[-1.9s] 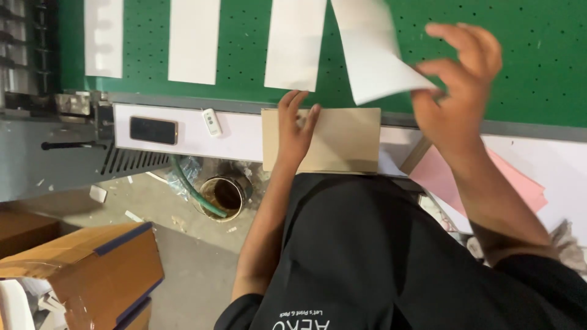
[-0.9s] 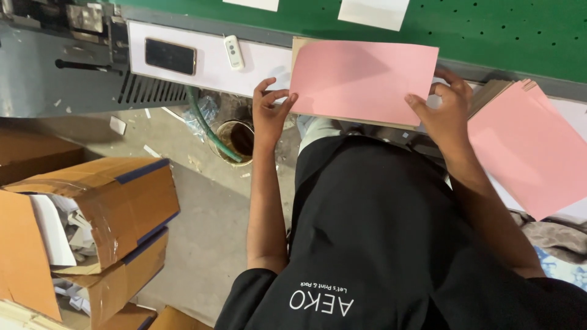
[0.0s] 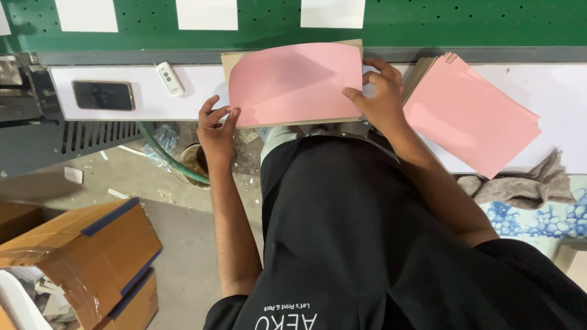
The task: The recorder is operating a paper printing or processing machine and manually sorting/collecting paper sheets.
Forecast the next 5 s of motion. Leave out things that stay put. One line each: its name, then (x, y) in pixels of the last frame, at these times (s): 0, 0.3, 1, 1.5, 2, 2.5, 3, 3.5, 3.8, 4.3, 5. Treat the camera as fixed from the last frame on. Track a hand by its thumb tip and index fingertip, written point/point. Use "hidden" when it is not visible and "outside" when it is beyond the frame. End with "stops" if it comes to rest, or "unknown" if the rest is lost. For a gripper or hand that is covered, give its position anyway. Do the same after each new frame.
pink sheet with white back: (295, 84) (295, 84) (305, 84) (388, 89) (478, 129) (464, 125) stops
pink sheet with white back: (87, 15) (87, 15) (87, 15) (87, 15) (87, 15) (87, 15) (87, 15) (87, 15) outside (264, 39) (287, 100)
brown cardboard panel: (228, 60) (228, 60) (301, 87) (377, 93) hidden hidden hidden hidden hidden hidden hidden
left hand: (239, 111)/(233, 107) (239, 111)/(232, 107) (280, 93)/(237, 72) (303, 93)/(262, 66) (289, 91)/(267, 66) (274, 98)/(254, 79) (272, 102)/(257, 94) (284, 111)/(264, 94) (281, 120)/(261, 100) (250, 50)/(257, 44) (233, 115)/(223, 113)
right hand: (345, 93)/(357, 90) (344, 95)/(358, 87) (333, 94)/(377, 53) (442, 93)/(484, 73) (483, 105)/(532, 97) (285, 36)/(273, 1) (231, 54)/(200, 17) (242, 67)/(217, 37) (208, 5)/outside (318, 56)/(334, 54) (342, 94)/(350, 94)

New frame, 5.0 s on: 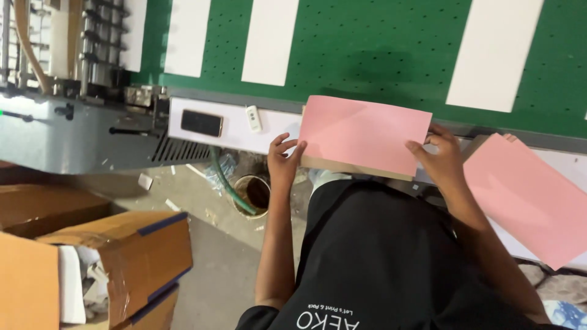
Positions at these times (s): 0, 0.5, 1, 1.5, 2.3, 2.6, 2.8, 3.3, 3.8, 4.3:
pink sheet with white back: (365, 136) (361, 135) (363, 128) (367, 125) (374, 125) (369, 129) (370, 139) (379, 137) (520, 189) (559, 223)
brown cardboard panel: (356, 170) (356, 170) (356, 170) (356, 170) hidden hidden hidden (367, 140) (484, 187) hidden
left hand: (304, 145)/(295, 141) (305, 147)/(298, 143) (306, 144)/(300, 139) (307, 141)/(301, 138) (308, 141)/(292, 126) (360, 140)/(361, 115) (372, 139)/(362, 104) (320, 140)/(287, 109) (367, 137)/(358, 108) (382, 150)/(372, 121)
right hand: (408, 144)/(415, 146) (408, 143)/(420, 142) (408, 143)/(421, 137) (402, 160)/(439, 120) (367, 132)/(399, 101) (374, 135)/(393, 117) (380, 136)/(416, 107) (399, 141)/(448, 116) (571, 209)/outside outside

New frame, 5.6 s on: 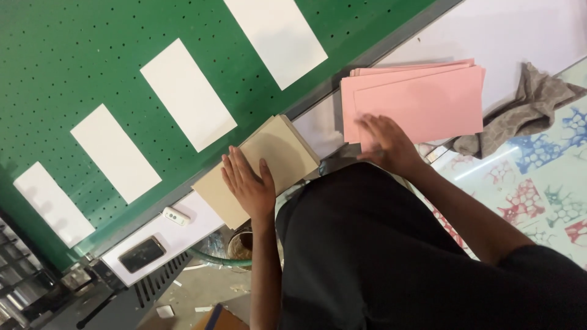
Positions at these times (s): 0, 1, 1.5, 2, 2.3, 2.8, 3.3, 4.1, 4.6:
pink sheet with white back: (419, 108) (411, 95) (407, 76) stops
pink sheet with white back: (188, 94) (188, 94) (188, 94) (162, 93) (224, 141) (245, 152) (246, 152) (265, 154) (268, 159)
left hand: (261, 159)/(235, 147) (262, 161)/(238, 148) (284, 163)/(251, 136) (260, 145)/(243, 132) (216, 137)/(207, 124) (233, 184)/(229, 184) (233, 186)/(230, 183) (238, 194)/(234, 191) (248, 197)/(220, 191)
right hand: (358, 147)/(365, 113) (350, 130)/(354, 94) (284, 86)/(268, 51) (253, 74)/(251, 72) (287, 118)/(291, 109) (307, 115)/(309, 102) (304, 117)/(311, 104) (311, 129)/(317, 119) (307, 141)/(306, 109)

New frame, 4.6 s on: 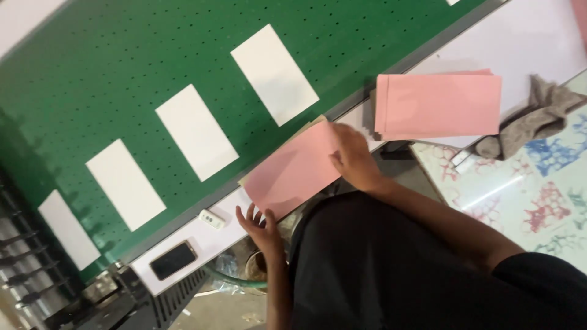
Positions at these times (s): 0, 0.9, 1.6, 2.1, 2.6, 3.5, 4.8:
pink sheet with white back: (293, 171) (286, 161) (415, 109) (422, 109) stops
pink sheet with white back: (196, 132) (196, 132) (196, 132) (196, 132) (190, 139) (225, 204) (229, 204)
brown cardboard panel: (289, 178) (297, 160) (422, 107) hidden hidden hidden hidden
left hand: (268, 211)/(241, 206) (261, 185)/(221, 178) (288, 162)/(264, 146) (285, 164)/(260, 153) (265, 174)/(245, 170) (237, 196)/(239, 195) (232, 209)/(224, 211)
right hand: (326, 158)/(328, 128) (319, 135)/(335, 102) (432, 99)/(480, 69) (282, 129)/(262, 111) (245, 118)/(244, 115) (316, 132)/(317, 128) (311, 158)/(318, 150)

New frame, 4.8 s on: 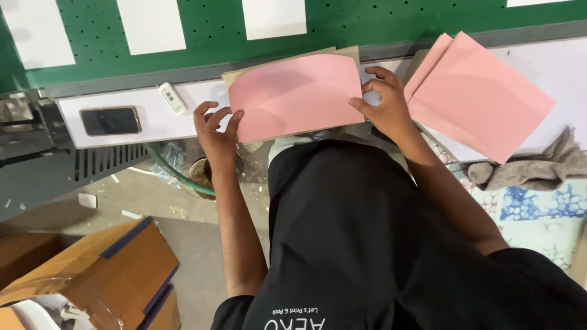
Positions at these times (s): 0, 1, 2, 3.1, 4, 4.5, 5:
pink sheet with white back: (295, 97) (316, 98) (312, 101) (396, 113) (500, 122) stops
pink sheet with white back: (151, 26) (151, 26) (151, 26) (151, 26) (151, 26) outside (330, 49)
brown cardboard panel: (347, 53) hidden (303, 101) (376, 114) hidden hidden hidden
left hand: (244, 113)/(233, 111) (293, 108)/(282, 81) (259, 123)/(212, 100) (326, 88)/(296, 61) (323, 102)/(306, 76) (308, 97)/(294, 77) (254, 77)/(258, 70)
right hand: (352, 103)/(363, 98) (338, 108)/(360, 66) (344, 106)/(391, 62) (458, 110)/(475, 95) (393, 70)/(411, 30) (352, 21)/(346, 7) (392, 73)/(392, 57)

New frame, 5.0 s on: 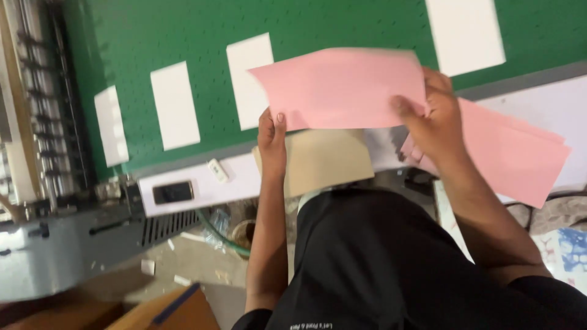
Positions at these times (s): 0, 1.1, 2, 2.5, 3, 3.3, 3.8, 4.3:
pink sheet with white back: (344, 90) (326, 124) (332, 123) (334, 127) (366, 129) (390, 133) (540, 152) (512, 143)
brown cardboard panel: (319, 160) (319, 160) (319, 160) (341, 146) (366, 130) (391, 135) (535, 154) hidden
left hand: (281, 116)/(285, 111) (283, 152)/(276, 145) (284, 151)/(275, 144) (304, 145)/(291, 121) (297, 131)/(269, 117) (311, 127)/(284, 107) (357, 137)/(346, 112) (330, 142)/(317, 123)
right hand: (392, 104)/(393, 91) (379, 131)/(392, 128) (376, 135)/(388, 125) (346, 129)/(373, 94) (419, 119)/(441, 100) (440, 127)/(457, 109) (552, 157)/outside (382, 106)/(407, 77)

